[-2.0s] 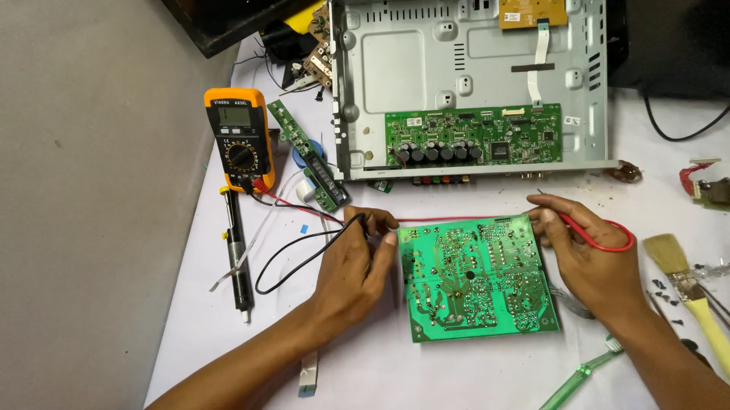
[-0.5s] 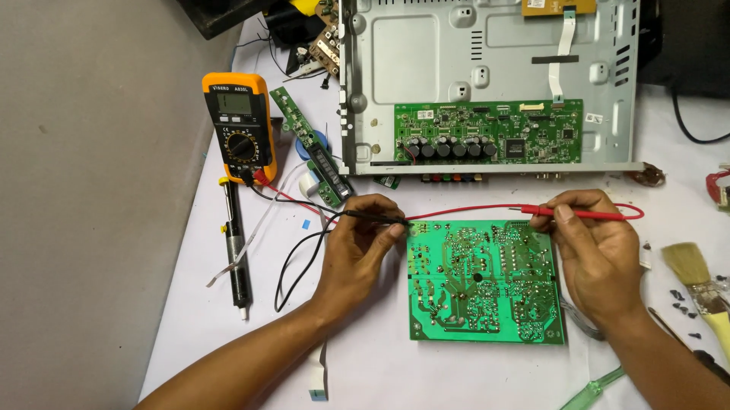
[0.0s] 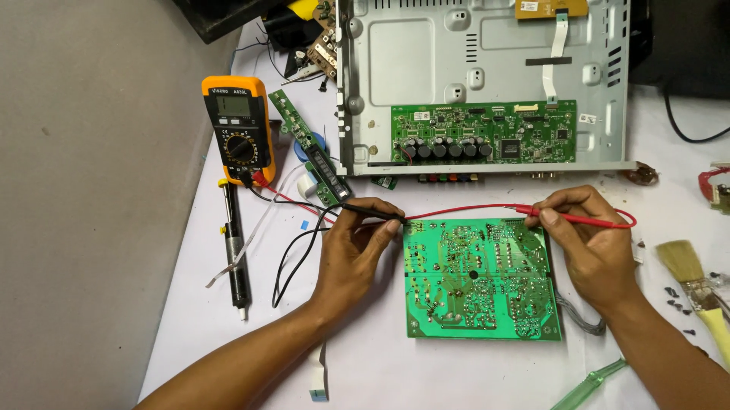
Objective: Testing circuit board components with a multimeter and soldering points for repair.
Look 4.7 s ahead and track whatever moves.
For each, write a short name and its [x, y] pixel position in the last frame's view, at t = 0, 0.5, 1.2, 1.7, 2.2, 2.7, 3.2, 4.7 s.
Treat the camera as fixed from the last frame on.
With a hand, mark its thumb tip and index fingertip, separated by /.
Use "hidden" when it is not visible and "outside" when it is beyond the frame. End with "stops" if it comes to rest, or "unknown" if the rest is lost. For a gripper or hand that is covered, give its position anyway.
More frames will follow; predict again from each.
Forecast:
right hand: [546, 215]/[547, 208] [539, 215]/[542, 209] [536, 209]/[531, 208] [540, 209]/[531, 209] [539, 212]/[532, 208] [539, 213]/[532, 208] [537, 214]/[532, 208] [542, 208]/[541, 213]

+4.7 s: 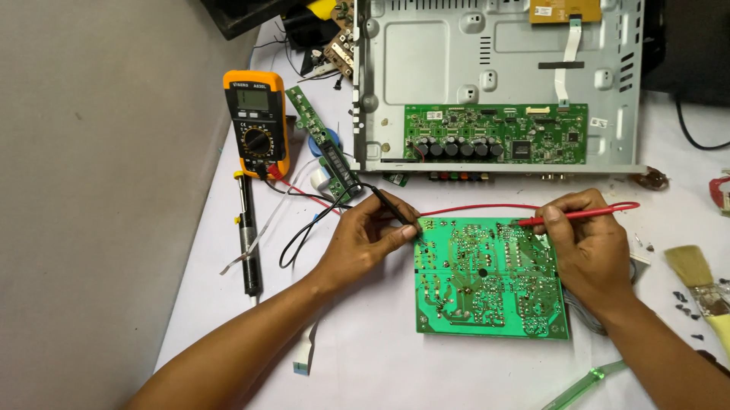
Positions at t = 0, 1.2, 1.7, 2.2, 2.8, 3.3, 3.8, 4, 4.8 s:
red multimeter probe: [562, 216] [561, 216] [561, 216] [561, 217] [561, 217] [563, 218] [575, 222] [536, 250] [498, 295]
right hand: [551, 209]/[551, 214] [550, 209]/[551, 213] [550, 209]/[550, 213] [550, 208]/[551, 212] [551, 210]/[551, 213] [553, 208]/[551, 213] [568, 212]/[573, 214] [521, 247]/[515, 245] [473, 295]/[477, 298]

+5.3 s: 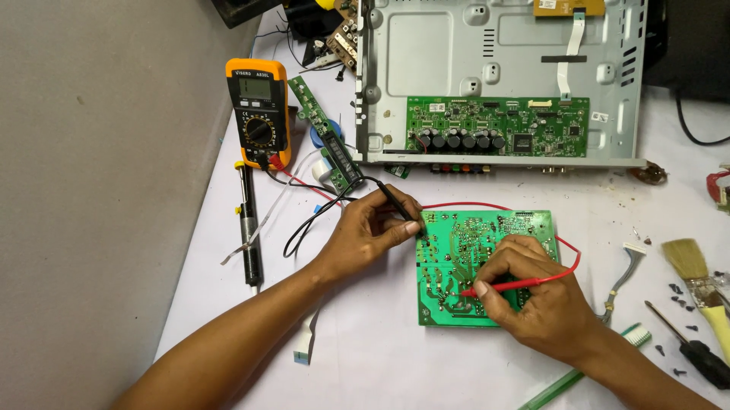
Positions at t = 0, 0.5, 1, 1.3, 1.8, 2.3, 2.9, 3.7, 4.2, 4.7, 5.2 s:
red multimeter probe: [502, 287] [502, 286] [503, 285] [502, 274] [503, 273] [502, 274] [511, 256] stops
right hand: [477, 284]/[484, 292] [474, 284]/[481, 292] [478, 283]/[479, 288] [478, 273]/[483, 276] [480, 270]/[482, 275] [479, 270]/[482, 276] [493, 255]/[492, 249] [493, 256]/[492, 252] [491, 257]/[490, 254] [491, 254]/[491, 247] [490, 254]/[491, 247]

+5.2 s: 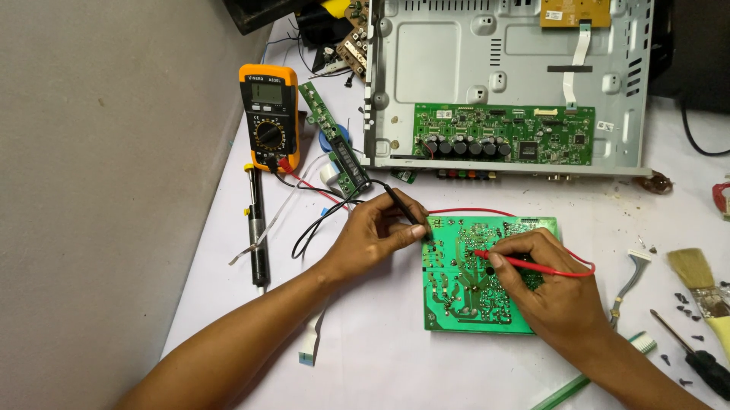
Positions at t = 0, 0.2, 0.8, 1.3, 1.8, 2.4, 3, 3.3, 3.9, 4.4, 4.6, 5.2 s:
red multimeter probe: [516, 261] [515, 261] [514, 261] [514, 261] [515, 262] [515, 262] [515, 261] [542, 253] [589, 215] [527, 222] [518, 230] [499, 256]
black multimeter probe: [405, 210] [402, 205] [400, 204] [400, 205] [401, 205] [406, 209] [407, 209] [407, 208] [404, 204] [395, 192] stops
left hand: [423, 232]/[417, 220] [420, 227]/[416, 217] [418, 225]/[413, 216] [420, 225]/[413, 216] [419, 225]/[413, 216] [424, 230]/[420, 219] [426, 229]/[423, 219] [426, 228]/[422, 217] [425, 225]/[420, 215] [413, 206]/[407, 197] stops
right hand: [496, 260]/[496, 253] [496, 259]/[495, 253] [497, 260]/[497, 253] [496, 260]/[496, 254] [496, 260]/[496, 253] [498, 259]/[496, 253] [496, 259]/[497, 253] [520, 246]/[517, 240] [579, 206]/[566, 197] [495, 319]/[494, 217] [502, 351]/[490, 221] [516, 335]/[469, 269]

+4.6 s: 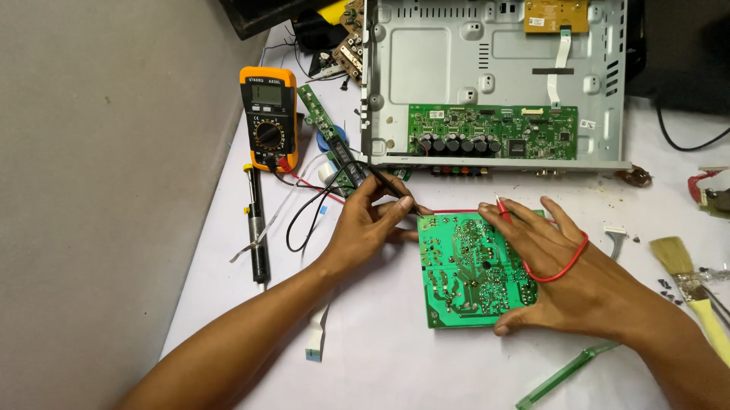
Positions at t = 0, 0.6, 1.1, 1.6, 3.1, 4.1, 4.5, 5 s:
green and cream power supply board: [494, 269] [490, 268] [512, 230] [565, 175] [561, 173] [523, 241] [525, 201] [522, 207]
red multimeter probe: [510, 222] [492, 246] [562, 218] [663, 186] [652, 188] [583, 214] [637, 212] [628, 220]
black multimeter probe: [391, 189] [391, 187] [383, 183] [387, 186] [392, 192] [400, 203] [388, 189] [384, 188]
left hand: [408, 200]/[404, 194] [407, 198]/[402, 194] [393, 190]/[392, 186] [397, 194]/[396, 189] [405, 199]/[399, 199] [413, 221]/[417, 221] [399, 200]/[402, 199] [395, 191]/[399, 191]
right hand: [497, 340]/[484, 213] [510, 323]/[465, 258] [535, 256]/[524, 233] [632, 176]/[612, 157] [633, 166]/[597, 154] [597, 258]/[565, 234] [596, 184]/[576, 178] [584, 192]/[556, 189]

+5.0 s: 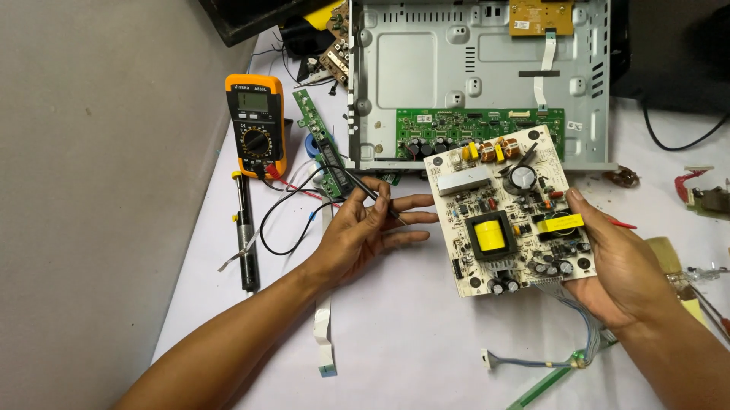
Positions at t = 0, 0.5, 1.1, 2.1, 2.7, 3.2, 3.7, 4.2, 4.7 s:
green and cream power supply board: [511, 211] [511, 211] [509, 216] [511, 198] [481, 233] [464, 261] [465, 267] stops
red multimeter probe: [615, 222] [615, 225] [611, 225] [613, 220] [557, 239] [486, 276] [475, 282] [554, 204] [550, 215]
right hand: [571, 194]/[544, 191] [569, 194]/[536, 190] [563, 195]/[535, 194] [579, 199]/[569, 194] [531, 270]/[518, 241] [483, 325]/[465, 292] [466, 342]/[465, 300] [522, 224]/[511, 210] [517, 223]/[506, 215]

